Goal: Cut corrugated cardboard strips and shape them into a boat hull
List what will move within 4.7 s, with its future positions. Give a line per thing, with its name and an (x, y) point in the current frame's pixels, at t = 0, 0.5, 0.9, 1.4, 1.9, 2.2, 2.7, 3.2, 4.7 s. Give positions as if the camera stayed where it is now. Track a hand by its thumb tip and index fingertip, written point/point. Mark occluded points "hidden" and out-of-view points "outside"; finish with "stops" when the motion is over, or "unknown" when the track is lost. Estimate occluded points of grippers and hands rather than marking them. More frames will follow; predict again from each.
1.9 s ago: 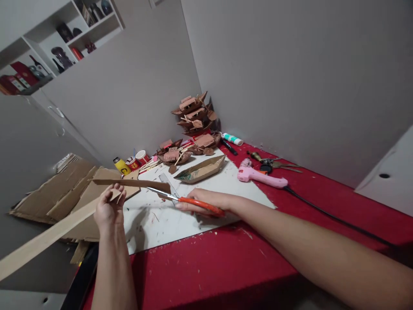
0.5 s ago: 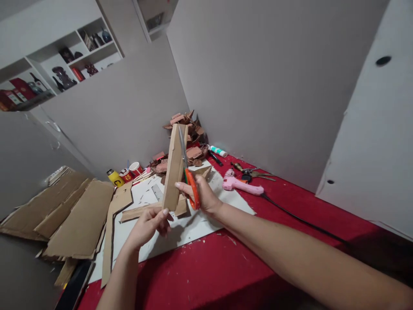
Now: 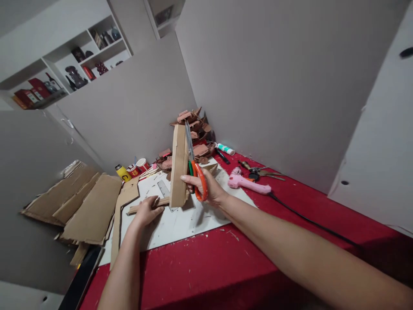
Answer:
scissors with orange and green handles: (193, 164) (188, 169) (177, 197) (177, 202) (179, 209) (182, 201) stops
wide corrugated cardboard strip: (179, 166) (176, 172) (165, 200) (137, 203) (150, 210) (161, 210) (165, 214) (169, 216) (171, 203)
narrow cardboard offcut strip: (158, 203) (132, 220) (111, 233) stops
right hand: (181, 177)/(185, 176) (178, 182)/(185, 182) (170, 212)/(173, 203) (181, 208)/(187, 205) (175, 204)/(180, 207) (161, 228)/(170, 234) (171, 234)/(174, 237) (167, 220)/(174, 228) (172, 212)/(177, 218)

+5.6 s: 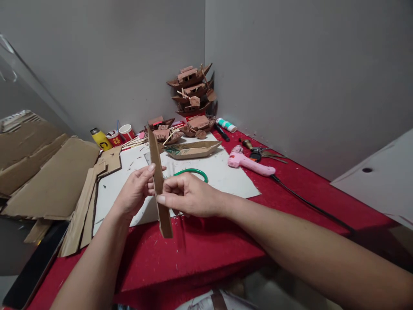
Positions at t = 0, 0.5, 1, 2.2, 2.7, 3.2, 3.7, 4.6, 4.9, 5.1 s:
wide corrugated cardboard strip: (159, 181) (160, 179) (161, 180) (158, 172) (137, 165) (126, 146) (137, 151) (150, 164) (155, 163) (165, 155)
right hand: (160, 199)/(173, 204) (167, 203)/(177, 211) (167, 201)/(171, 207) (167, 179)/(174, 187) (166, 186)/(170, 193) (163, 186)/(161, 188) (165, 186)/(165, 190) (164, 186)/(167, 186) (165, 190)/(168, 190) (159, 189)/(164, 192)

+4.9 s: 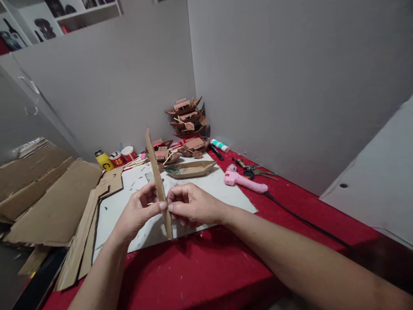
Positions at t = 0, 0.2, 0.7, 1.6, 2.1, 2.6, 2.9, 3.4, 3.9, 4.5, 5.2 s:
wide corrugated cardboard strip: (159, 184) (167, 177) (166, 176) (170, 181) (170, 191) (169, 186) (171, 192) (168, 191) (165, 190) (169, 189) (173, 193)
left hand: (167, 203)/(167, 182) (163, 196)/(165, 179) (160, 194)/(165, 181) (167, 192)/(175, 199) (164, 193)/(176, 201) (168, 208)/(177, 194) (166, 213)/(179, 204) (165, 214)/(175, 204) (168, 213)/(177, 201) (174, 213)/(181, 208) (170, 211)/(181, 207)
right hand: (168, 210)/(171, 210) (163, 208)/(167, 212) (166, 213)/(173, 218) (171, 214)/(173, 221) (171, 210)/(170, 219) (170, 213)/(177, 220) (171, 216)/(175, 223) (171, 204)/(172, 209) (170, 197)/(172, 202) (174, 209)/(177, 214) (172, 206)/(177, 211)

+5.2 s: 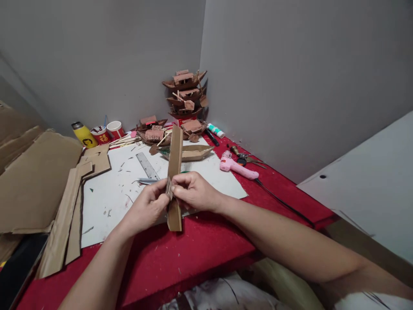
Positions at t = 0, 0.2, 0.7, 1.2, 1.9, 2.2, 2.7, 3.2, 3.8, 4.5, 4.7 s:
wide corrugated cardboard strip: (175, 177) (173, 177) (174, 179) (173, 173) (171, 178) (170, 176) (170, 175) (171, 175) (171, 172) (175, 189) (172, 189)
left hand: (171, 197)/(183, 193) (170, 196)/(183, 192) (175, 190)/(182, 184) (167, 188)/(176, 184) (171, 190)/(175, 187) (171, 189)/(175, 189) (168, 189)/(174, 191) (172, 190)/(177, 187) (168, 190)/(178, 187) (171, 186)/(177, 187) (168, 183)/(173, 187)

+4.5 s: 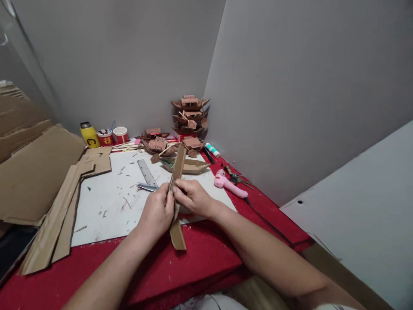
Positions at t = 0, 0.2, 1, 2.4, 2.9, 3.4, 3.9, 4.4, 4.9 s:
wide corrugated cardboard strip: (175, 195) (173, 194) (176, 197) (172, 209) (176, 219) (174, 222) (170, 221) (167, 223) (162, 227)
left hand: (172, 192)/(177, 194) (169, 189)/(173, 194) (172, 190)/(176, 193) (172, 185)/(175, 187) (175, 190)/(180, 186) (173, 184)/(176, 189) (175, 186)/(179, 188) (174, 184)/(176, 182) (174, 184)/(176, 182)
right hand: (173, 190)/(180, 197) (175, 190)/(182, 197) (176, 187)/(180, 195) (176, 184)/(183, 192) (177, 182)/(182, 189) (176, 183)/(182, 191) (175, 184)/(178, 191) (177, 179)/(177, 189) (177, 180)/(172, 187)

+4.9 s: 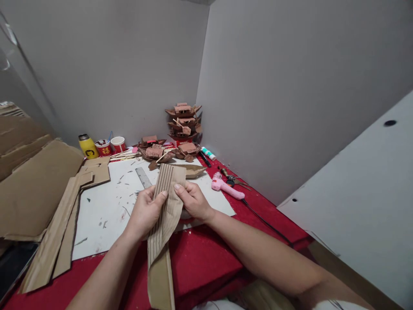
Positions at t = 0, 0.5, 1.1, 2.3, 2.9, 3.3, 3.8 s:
wide corrugated cardboard strip: (161, 234) (164, 237) (148, 224) (152, 185) (151, 166) (136, 168) (93, 167)
thin brown cardboard liner layer: hidden hidden (175, 202) (200, 177) (208, 172) (244, 221) (284, 188)
left hand: (171, 191)/(173, 188) (172, 192)/(174, 198) (146, 180)/(146, 186) (158, 189)/(161, 197) (170, 193)/(168, 204) (157, 185)/(157, 195) (115, 177)/(115, 181)
right hand: (174, 186)/(169, 194) (174, 183)/(174, 197) (187, 184)/(182, 201) (173, 192)/(175, 209) (170, 193)/(170, 211) (173, 201)/(166, 196) (194, 194)/(188, 199)

